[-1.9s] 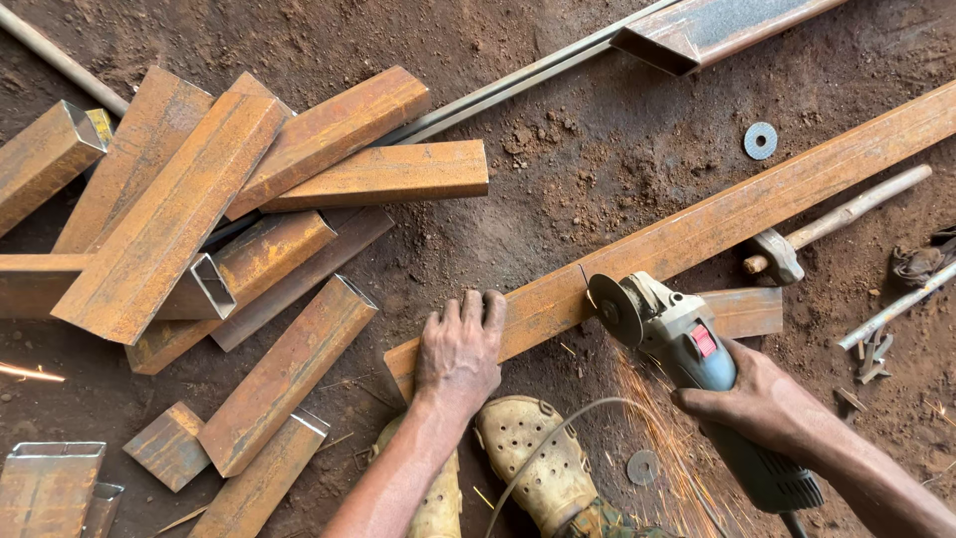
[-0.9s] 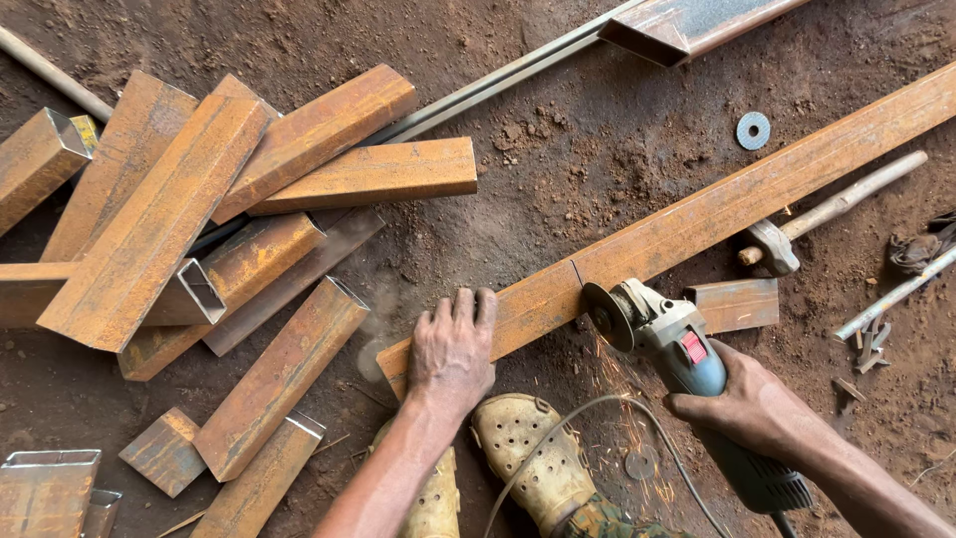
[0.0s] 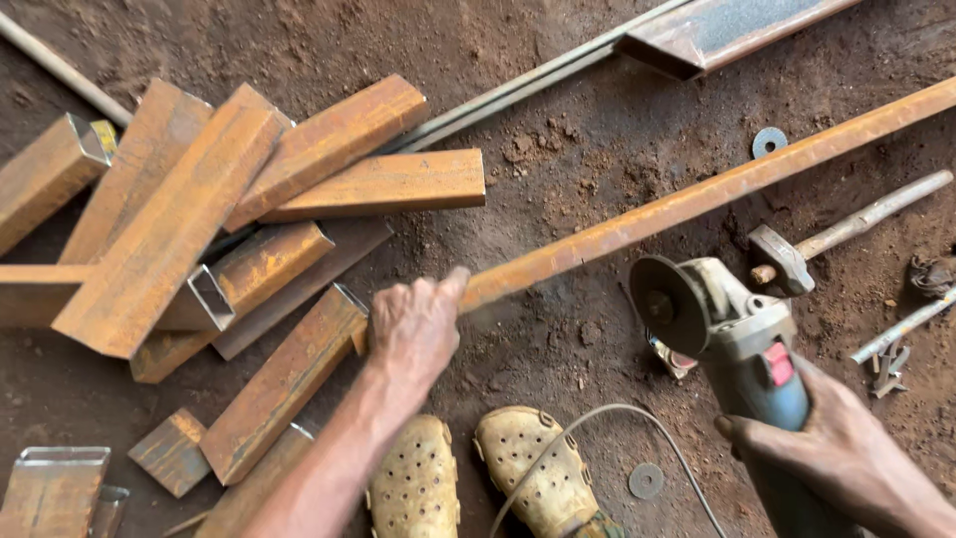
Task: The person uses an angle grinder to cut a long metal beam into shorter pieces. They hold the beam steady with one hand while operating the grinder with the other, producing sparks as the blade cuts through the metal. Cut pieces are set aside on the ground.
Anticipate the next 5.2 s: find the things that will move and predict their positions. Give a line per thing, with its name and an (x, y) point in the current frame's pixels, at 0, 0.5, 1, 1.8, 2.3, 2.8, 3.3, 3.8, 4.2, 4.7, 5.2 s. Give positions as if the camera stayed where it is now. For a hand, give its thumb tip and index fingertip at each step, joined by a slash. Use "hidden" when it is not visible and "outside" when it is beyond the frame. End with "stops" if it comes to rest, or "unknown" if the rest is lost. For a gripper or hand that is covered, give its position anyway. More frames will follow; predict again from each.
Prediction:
angle grinder: (750, 377) (710, 362) (706, 347) (705, 353) (704, 352) (705, 343) (708, 356) (768, 353) (776, 341) (712, 327) (709, 327)
long rusty metal beam: (672, 211) (666, 218) (660, 222) (668, 217) (664, 218) (672, 219) (668, 224) (664, 254) (647, 239) (681, 224) (685, 222)
left hand: (427, 292)/(445, 288) (440, 289)/(451, 285) (445, 289)/(452, 292) (443, 287)/(451, 292) (442, 288)/(452, 288) (452, 301)/(463, 270) (451, 303)/(461, 273) (490, 385)/(477, 316) (451, 298)/(469, 285) (452, 295)/(471, 268) (460, 305)/(480, 267)
right hand: (732, 431)/(752, 376) (694, 396)/(713, 333) (681, 377)/(706, 350) (683, 382)/(708, 357) (678, 376)/(704, 337) (674, 370)/(702, 339) (685, 388)/(709, 353) (742, 387)/(759, 362) (749, 379)/(767, 347) (689, 366)/(718, 342) (685, 363)/(708, 336)

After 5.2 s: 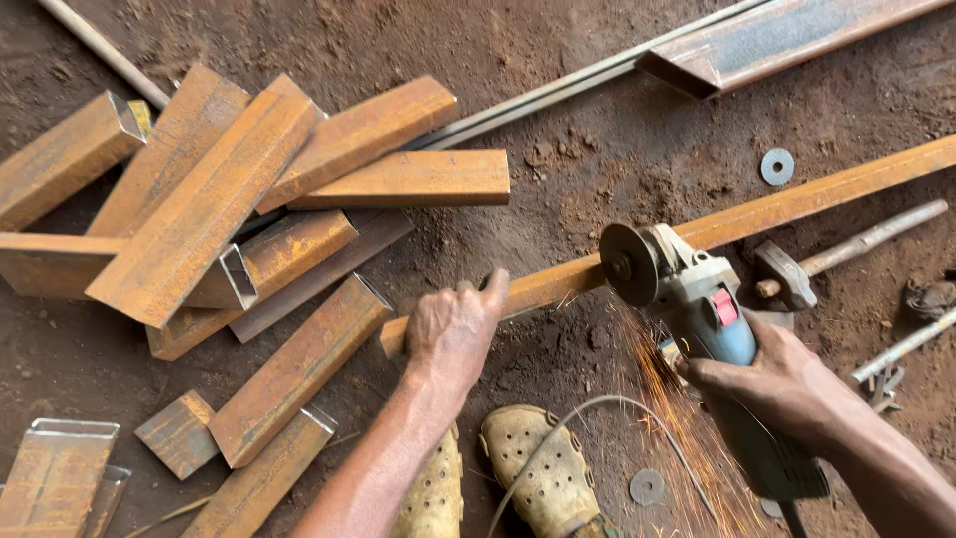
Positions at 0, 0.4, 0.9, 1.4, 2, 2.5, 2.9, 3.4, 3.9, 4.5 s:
angle grinder: (714, 338) (719, 361) (715, 364) (716, 367) (710, 368) (741, 397) (709, 403) (705, 402) (702, 401) (696, 373)
long rusty metal beam: (695, 235) (685, 239) (687, 239) (684, 240) (686, 239) (684, 255) stops
left hand: (470, 305)/(492, 269) (469, 298)/(490, 263) (471, 305)/(489, 268) (470, 300)/(482, 279) (467, 294)/(476, 285) (490, 373)/(486, 298) (477, 326)/(497, 277) (478, 338)/(494, 282) stops
right hand: (690, 372)/(711, 348) (694, 389)/(715, 363) (687, 393)/(715, 365) (694, 401)/(712, 360) (684, 396)/(710, 364) (715, 429)/(736, 399) (685, 431)/(711, 388) (683, 431)/(710, 388) (684, 430)/(708, 381) (676, 401)/(698, 361)

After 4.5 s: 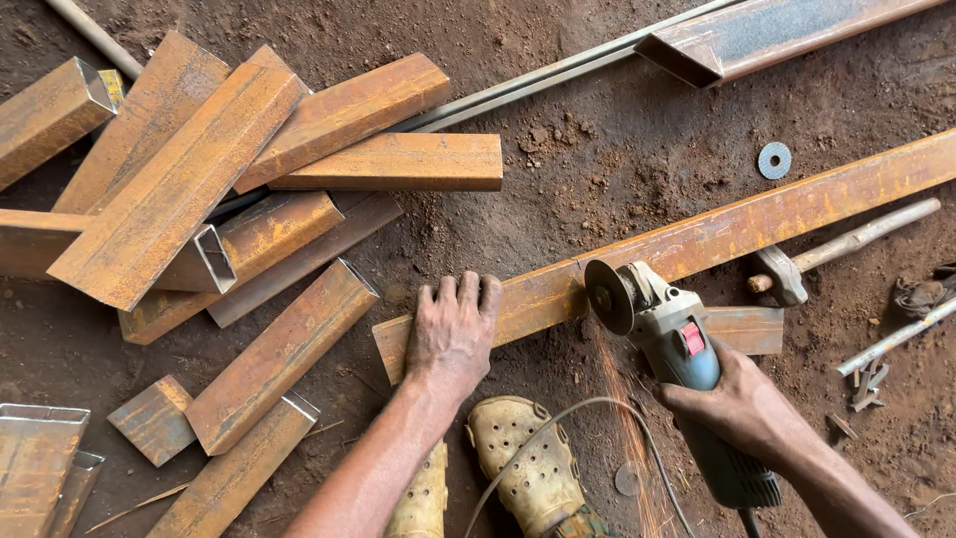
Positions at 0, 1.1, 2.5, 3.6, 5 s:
long rusty metal beam: (675, 251) (674, 250) (672, 251) (674, 251) (695, 249)
left hand: (467, 330)/(485, 274) (470, 329)/(484, 276) (465, 324)/(481, 273) (467, 326)/(487, 275) (442, 341)/(464, 287)
right hand: (664, 393)/(686, 354) (669, 413)/(694, 380) (668, 395)/(688, 365) (667, 403)/(690, 372) (664, 388)/(684, 363)

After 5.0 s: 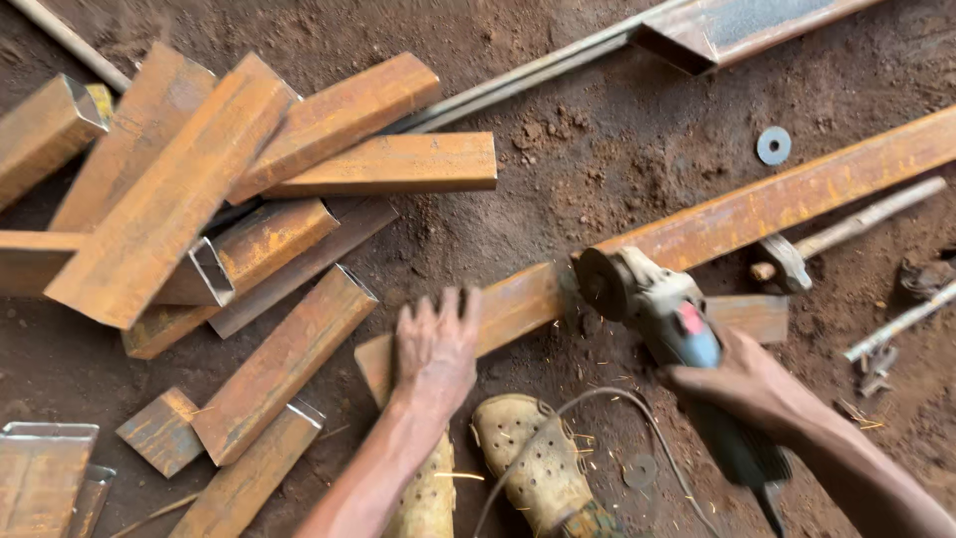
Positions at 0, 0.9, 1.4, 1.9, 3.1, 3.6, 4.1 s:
angle grinder: (686, 344) (925, 384) (851, 330) (813, 307) hidden hidden (798, 258)
short rusty metal tube piece: (475, 329) (679, 259) (529, 314) (571, 302) (561, 302) stops
left hand: (445, 342)/(464, 286) (636, 306)/(685, 212) (487, 355)/(539, 267) (538, 304)/(560, 259) (542, 303)/(546, 271) (545, 305)/(545, 275) (544, 326)/(544, 262)
right hand: (669, 381)/(689, 354) (892, 408)/(876, 382) (830, 360)/(808, 349) (793, 328)/(784, 307) unknown

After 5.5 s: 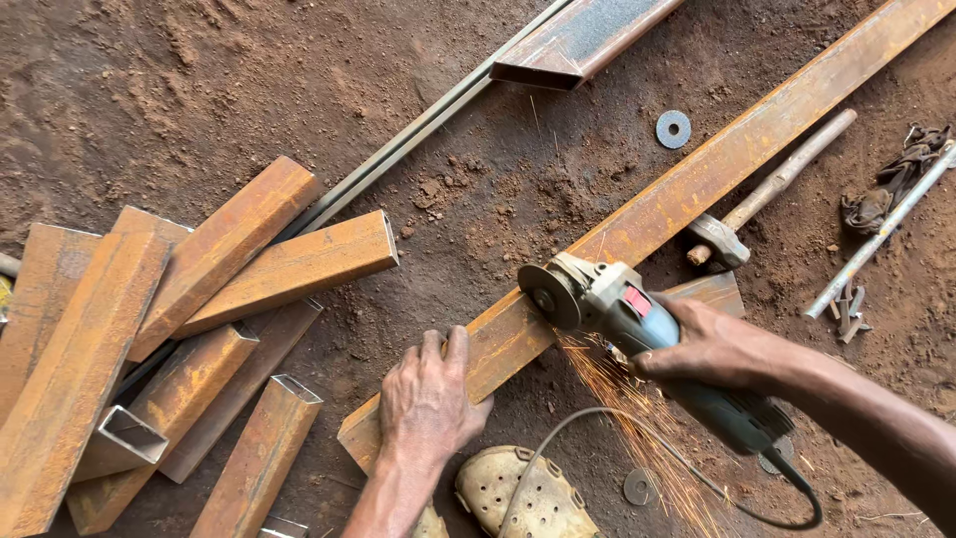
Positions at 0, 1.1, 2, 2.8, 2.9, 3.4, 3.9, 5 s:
angle grinder: (651, 338) (694, 367) (696, 367) (682, 338) (681, 338) (668, 326) (685, 335) (700, 363)
long rusty metal beam: (675, 197) (657, 216) (658, 217) (669, 211) stops
short rusty metal tube piece: (456, 374) (209, 319) stops
right hand: (638, 366)/(654, 300) (679, 407)/(697, 349) (684, 404)/(704, 329) (658, 370)/(679, 328) (656, 368)/(675, 323) (646, 355)/(664, 322) (671, 371)/(683, 324) (676, 393)/(701, 346)

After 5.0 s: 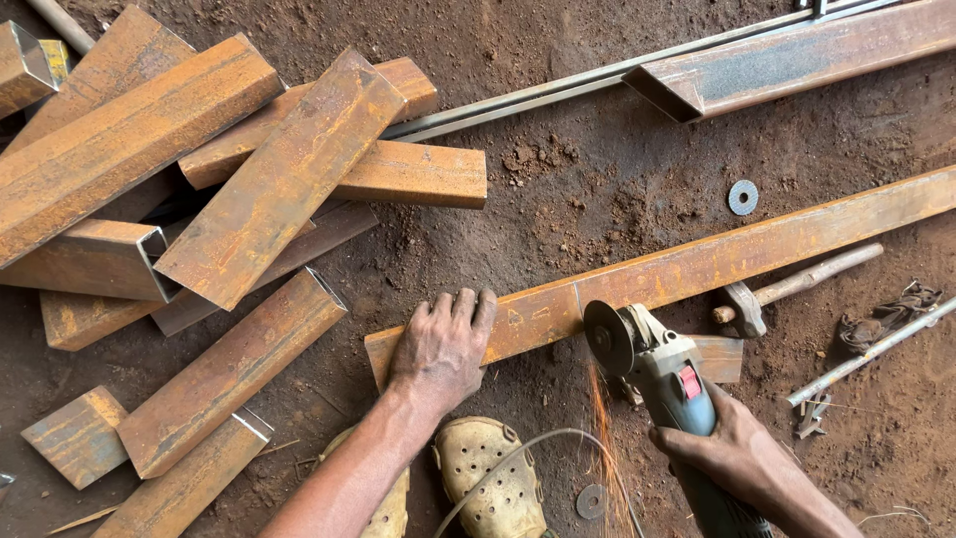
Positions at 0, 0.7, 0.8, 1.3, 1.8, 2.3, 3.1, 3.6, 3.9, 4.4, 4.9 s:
angle grinder: (680, 409) (680, 410) (680, 407) (682, 407) (679, 399) (676, 394) (671, 385) (675, 370) (672, 342) (731, 387) (682, 388)
long rusty metal beam: (675, 273) (677, 273) (676, 272) (676, 271) (674, 270) (674, 274) (672, 274) (671, 273) (678, 269) (668, 271) (676, 252)
left hand: (476, 364)/(480, 290) (462, 339)/(478, 290) (463, 340)/(479, 290) (467, 341)/(479, 289) (466, 342)/(480, 289) (469, 343)/(481, 290) (473, 342)/(483, 290) (473, 342)/(485, 293) (496, 380)/(479, 296) (481, 386)/(481, 337) (448, 283)/(450, 301)
right hand: (652, 428)/(681, 396) (655, 432)/(684, 394) (655, 430)/(681, 395) (658, 428)/(679, 390) (657, 425)/(678, 399) (655, 417)/(674, 394) (648, 408)/(669, 378) (649, 392)/(668, 370) (649, 368)/(673, 346) (705, 422)/(721, 398) (666, 414)/(683, 379)

